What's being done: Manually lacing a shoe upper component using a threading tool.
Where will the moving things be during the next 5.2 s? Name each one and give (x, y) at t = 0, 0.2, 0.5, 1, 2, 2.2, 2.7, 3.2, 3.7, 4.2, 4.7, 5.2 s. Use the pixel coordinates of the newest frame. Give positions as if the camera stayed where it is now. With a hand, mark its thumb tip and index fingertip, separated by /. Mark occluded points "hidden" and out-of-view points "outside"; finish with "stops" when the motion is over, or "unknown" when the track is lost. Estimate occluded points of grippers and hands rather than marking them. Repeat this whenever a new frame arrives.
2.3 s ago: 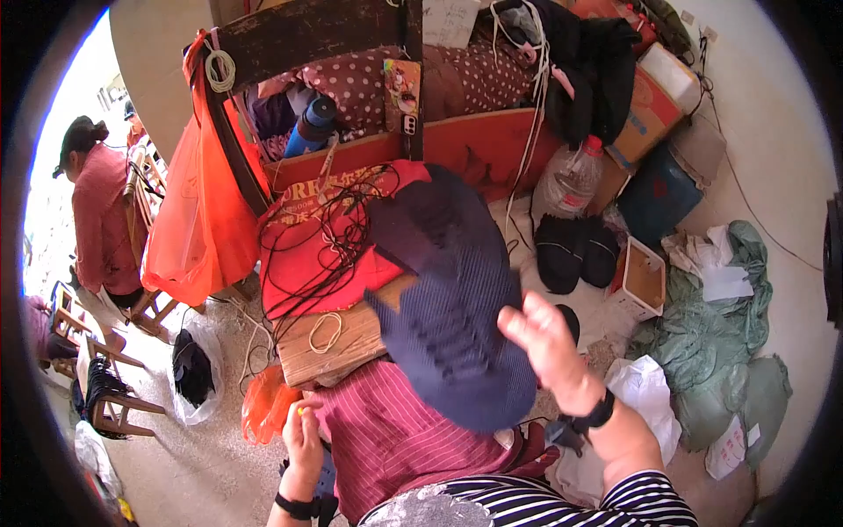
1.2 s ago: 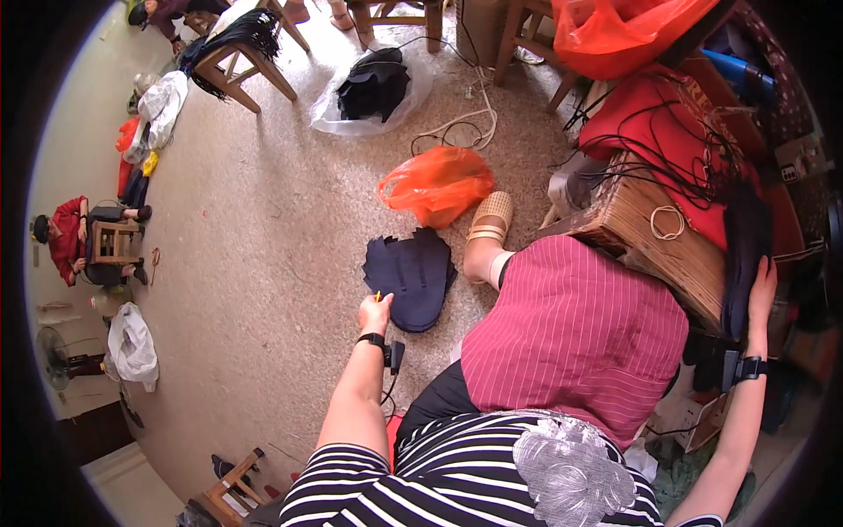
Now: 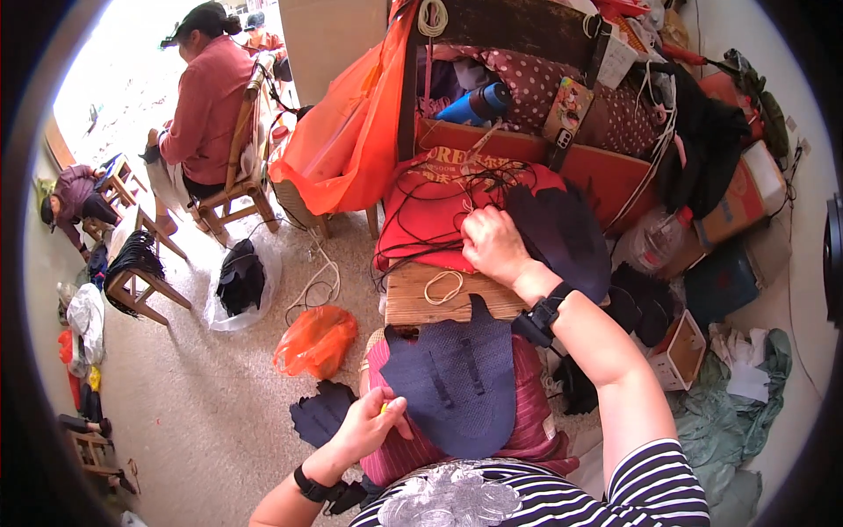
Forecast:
navy mesh shoe upper: (454, 382) (477, 375) (477, 375) (477, 375) (477, 375) (477, 375) (477, 375) (477, 375) (477, 375) (490, 379) (499, 394) (512, 383)
yellow threading tool: (383, 410) (377, 382) (395, 335) (451, 377) (460, 353) (463, 357) (466, 360) (475, 384) (490, 382) (623, 328) (659, 420) (543, 376)
black lace cord: hidden (481, 235) (454, 359) (487, 350) (506, 303) (505, 302) (505, 305) (499, 340) (515, 301) (550, 320) (606, 444) (585, 433)
left hand: (404, 402)/(399, 410) (385, 361)/(380, 367) (418, 323)/(444, 319) (479, 375)/(494, 380) (470, 366)/(482, 354) (468, 372)/(480, 369) (459, 374)/(470, 368) (465, 397)/(486, 373) (473, 388)/(481, 373) (477, 394)/(479, 342) (503, 370)/(503, 337) (480, 425)/(499, 399)
right hand: (468, 242)/(468, 236) (498, 235)/(501, 226) (499, 406)/(499, 395) (514, 332)/(487, 332) (480, 359)/(478, 375) (477, 358)/(477, 374) (475, 363)/(474, 363) (509, 344)/(503, 350) (503, 387)/(504, 379) (629, 346)/(626, 348) (661, 429)/(659, 431) (562, 385)/(559, 380)

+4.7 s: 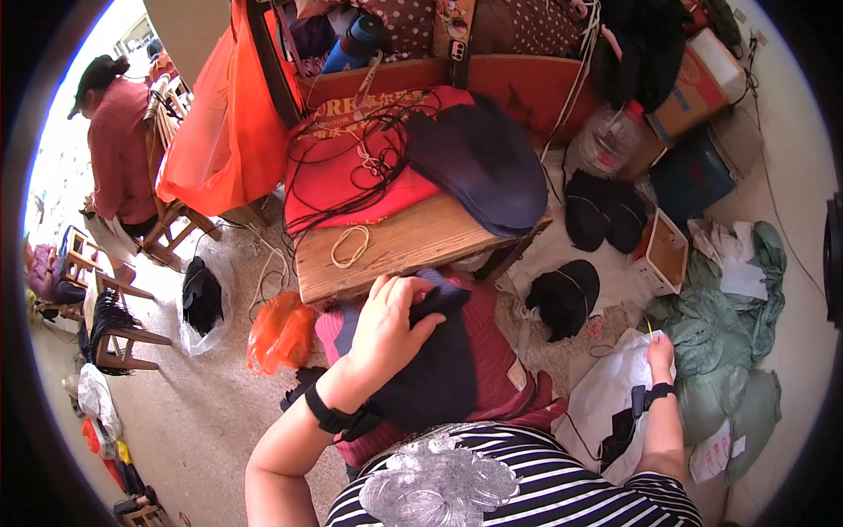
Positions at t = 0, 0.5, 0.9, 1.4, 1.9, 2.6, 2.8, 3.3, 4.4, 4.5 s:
navy mesh shoe upper: (421, 356) (441, 337) (426, 335) (424, 331) (428, 344) (425, 339) (422, 354) (452, 348) stops
yellow threading tool: (649, 328) (488, 316) (464, 312) (445, 315) (449, 308) (423, 326) (442, 314) (446, 340) (407, 383) (413, 389)
black lace cord: (599, 362) (553, 372) (532, 359) (526, 353) (498, 336) (458, 311) (459, 317) (462, 330) (441, 339) (449, 335)
left hand: (439, 321)/(427, 285) (432, 385)/(442, 354) (433, 391)/(446, 358) (442, 385)/(449, 344) (439, 333)/(415, 320) (397, 365)/(384, 364) (436, 335)/(413, 332) (443, 355)/(420, 358) (403, 393)/(379, 401) (411, 402)/(387, 407)
right hand: (654, 337)/(652, 340) (512, 322)/(508, 317) (488, 309)/(486, 307) (471, 312)/(475, 309) (454, 320)/(457, 296) (455, 332)/(445, 296) (444, 343)/(436, 295) (456, 349)/(449, 310) (481, 282)/(483, 293) (486, 283)/(489, 294)

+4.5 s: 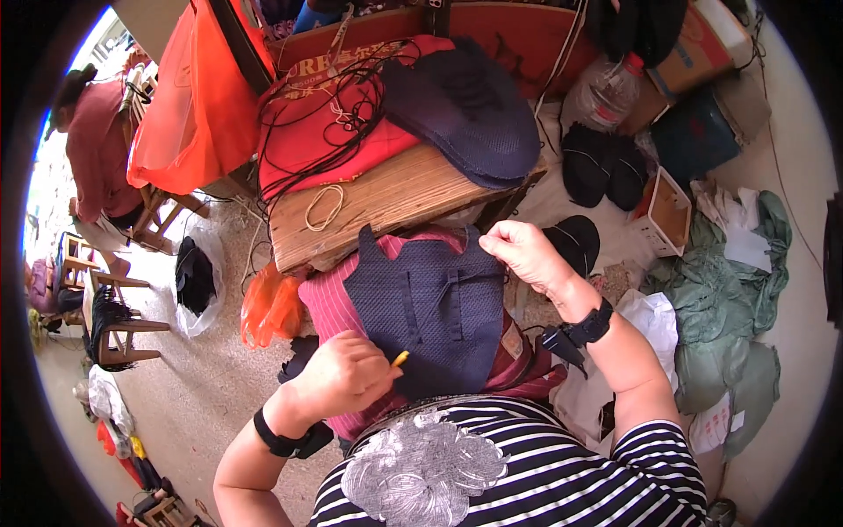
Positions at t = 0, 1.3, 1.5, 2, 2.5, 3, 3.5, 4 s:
yellow threading tool: (399, 358) (438, 279) (424, 284) (428, 275) (371, 315) (311, 325) (270, 330) (242, 334)
black lace cord: (437, 298) (447, 289) (444, 289) (439, 290) (402, 287) (437, 282) (393, 295) (382, 298)
left hand: (397, 372)/(371, 379) (429, 311)/(402, 271) (431, 311)/(405, 271) (414, 306)/(389, 301) (384, 332)/(363, 313) (402, 305)/(382, 307) (319, 317)/(305, 323) (242, 342)/(238, 354)
right hand: (479, 240)/(482, 252) (462, 274)/(471, 270) (434, 283)/(442, 280) (425, 256)/(431, 260) (427, 259)/(441, 261) (490, 283)/(508, 275) (475, 295)/(471, 278) (476, 298)/(486, 270)

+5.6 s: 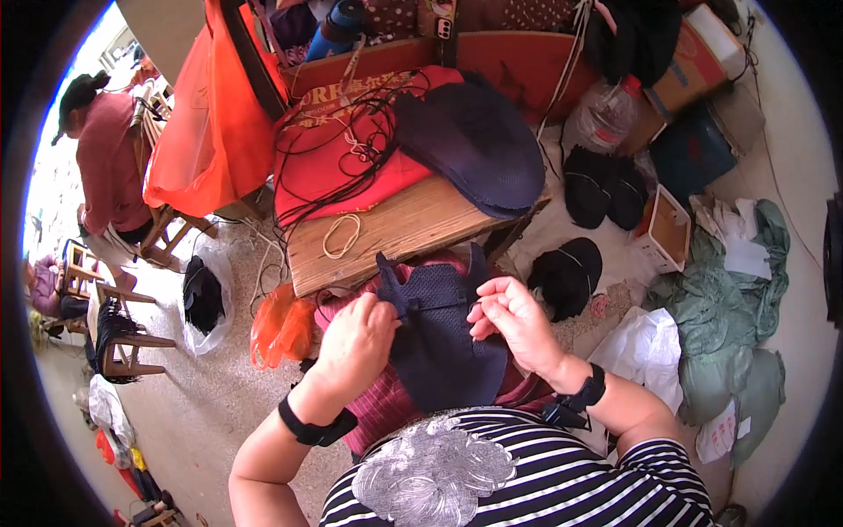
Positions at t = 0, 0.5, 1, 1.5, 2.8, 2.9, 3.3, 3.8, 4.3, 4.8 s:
yellow threading tool: hidden hidden hidden (390, 347) (437, 319) (439, 324) (441, 324) (447, 323) (561, 273) (522, 270)
black lace cord: (437, 306) (398, 317) (396, 321) (434, 308) (443, 309) (442, 310) (444, 310) (460, 307) (501, 300) (474, 316)
left hand: (394, 327)/(389, 318) (316, 344)/(309, 339) (322, 360)/(317, 354) (372, 339)/(373, 318) (414, 317)/(412, 315) (415, 320)/(413, 316) (419, 325)/(416, 323) (439, 341)/(433, 296) (440, 349)/(429, 291) (422, 356)/(397, 297)
right hand: (485, 303)/(478, 294) (472, 298)/(467, 301) (455, 300)/(458, 289) (480, 298)/(473, 300) (468, 328)/(472, 318) (468, 329)/(472, 320) (465, 335)/(470, 320) (470, 325)/(477, 324) (574, 271)/(576, 275) (527, 258)/(519, 269)

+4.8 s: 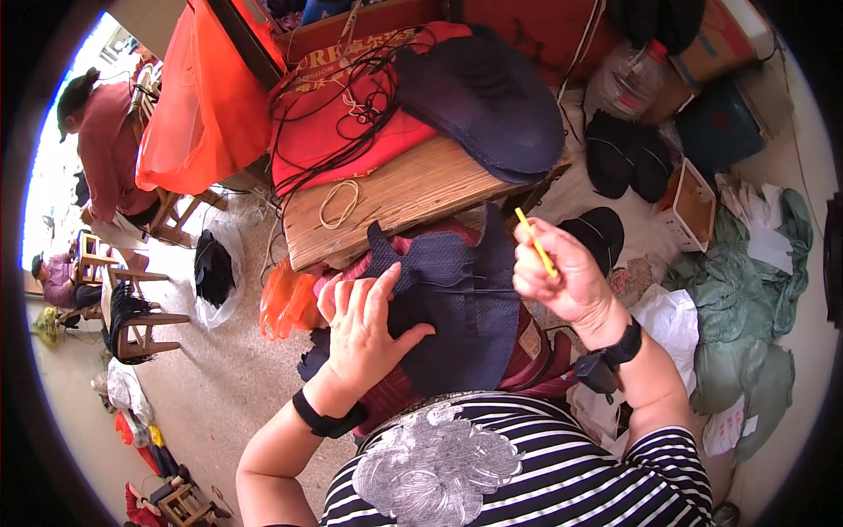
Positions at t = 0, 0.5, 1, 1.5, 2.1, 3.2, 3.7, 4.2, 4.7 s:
yellow threading tool: (535, 241) (618, 215) (648, 201) (568, 231) (445, 305) (443, 305) (458, 301) (416, 331) hidden
black lace cord: (481, 290) (521, 280) (534, 279) (495, 288) (446, 278) (449, 282) (445, 275) (439, 319) (429, 298)
left hand: (425, 330)/(397, 267) (420, 309)/(402, 297) (419, 290)/(403, 293) (417, 323)/(412, 305) (425, 358)/(437, 327) (436, 329)/(431, 303) (439, 321)/(421, 308) (389, 357)/(382, 356) (415, 317)/(403, 313)
right hand: (541, 227)/(532, 240) (620, 203)/(610, 213) (641, 205)/(638, 211) (566, 242)/(566, 246) (463, 314)/(474, 306) (459, 304)/(477, 295) (460, 312)/(471, 299) (462, 321)/(462, 314) (448, 308)/(452, 296)

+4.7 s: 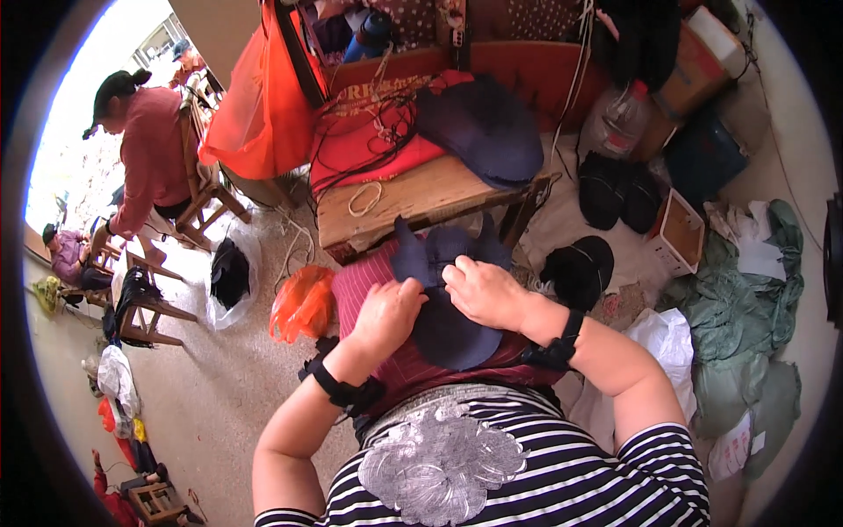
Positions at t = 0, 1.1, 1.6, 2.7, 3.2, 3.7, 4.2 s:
navy mesh shoe upper: (450, 292) (435, 318) (431, 326) (425, 327) (423, 325) (425, 323) (436, 312)
yellow threading tool: hidden (278, 381) (372, 315) (428, 333) (427, 329) (449, 317) (463, 313)
black lace cord: (435, 286) (402, 313) (425, 312) (419, 307) (417, 305) (418, 298) (430, 286)
left hand: (421, 302)/(411, 298) (272, 353)/(271, 336) (374, 343)/(377, 335) (399, 357)/(394, 353) (396, 350)/(392, 347) (424, 341)/(416, 337) (455, 321)/(439, 320)
right hand: (450, 296)/(454, 285) (450, 339)/(466, 262) (450, 348)/(463, 275) (450, 366)/(447, 293) (450, 364)/(445, 292) (455, 347)/(449, 294) (480, 314)/(480, 309)

